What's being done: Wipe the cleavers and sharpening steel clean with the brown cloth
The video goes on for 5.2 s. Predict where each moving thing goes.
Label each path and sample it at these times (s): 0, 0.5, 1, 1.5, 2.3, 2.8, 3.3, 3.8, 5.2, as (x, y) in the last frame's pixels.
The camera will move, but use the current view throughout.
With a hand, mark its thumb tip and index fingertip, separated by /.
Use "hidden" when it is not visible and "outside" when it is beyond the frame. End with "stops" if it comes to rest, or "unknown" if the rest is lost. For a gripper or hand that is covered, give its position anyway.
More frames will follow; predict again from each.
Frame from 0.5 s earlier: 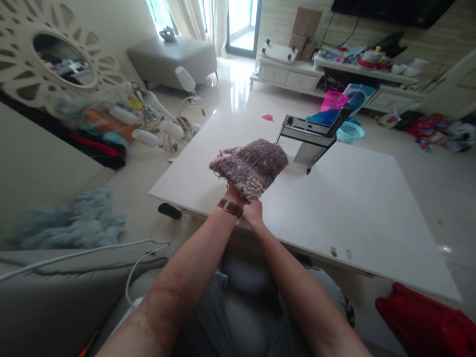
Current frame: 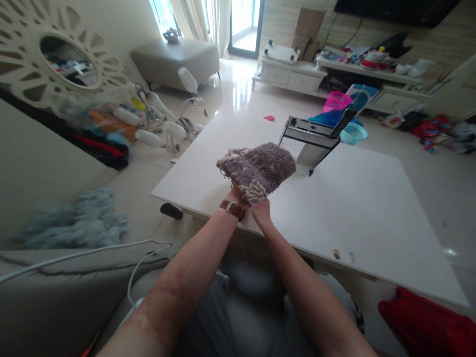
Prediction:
brown fluffy cloth: hidden (288, 191) (293, 206) (287, 203) stops
black-handled cleaver: (337, 131) (337, 131) (337, 131) (337, 131) (339, 128) (351, 130) (368, 131) (309, 172) (299, 201)
right hand: (250, 195)/(251, 193) (317, 192)/(310, 188) (316, 204)/(318, 204) (320, 203)/(326, 202) (335, 123)/(354, 115) unknown

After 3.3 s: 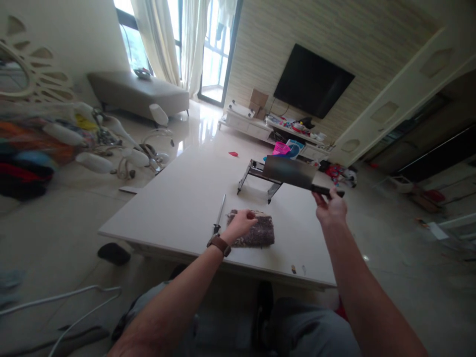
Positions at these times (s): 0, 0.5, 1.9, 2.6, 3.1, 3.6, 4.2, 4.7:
brown fluffy cloth: (255, 230) (255, 230) (255, 230) (253, 230) (257, 224) (263, 219) (260, 209) (259, 208)
black-handled cleaver: (297, 176) (267, 201) (262, 225) (261, 228) (263, 227) (264, 222) (266, 219) (262, 224)
left hand: (256, 220)/(256, 219) (271, 212)/(266, 212) (236, 235)/(238, 227) (242, 229)/(230, 219) (240, 214)/(247, 220) (258, 211)/(262, 217) (255, 203)/(256, 205) (253, 202)/(249, 202)
right hand: (331, 185)/(333, 188) (291, 217)/(292, 221) (273, 241)/(276, 240) (271, 243)/(274, 241) (268, 241)/(272, 240) (268, 237)/(272, 239) (269, 237)/(272, 237) (266, 239)/(267, 242)

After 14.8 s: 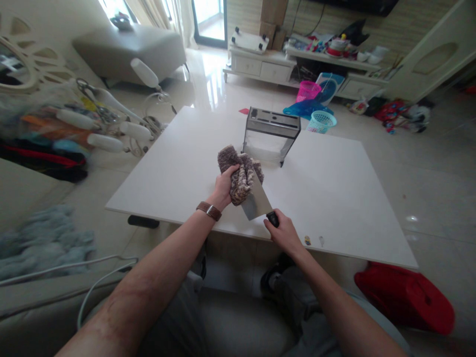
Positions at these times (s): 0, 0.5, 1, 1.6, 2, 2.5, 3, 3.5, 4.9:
black-handled cleaver: (258, 199) (258, 199) (264, 186) (262, 190) stops
right hand: (265, 220)/(268, 223) (266, 219)/(268, 221) (265, 209)/(268, 212) (260, 211)/(262, 211) (255, 210)/(259, 210) stops

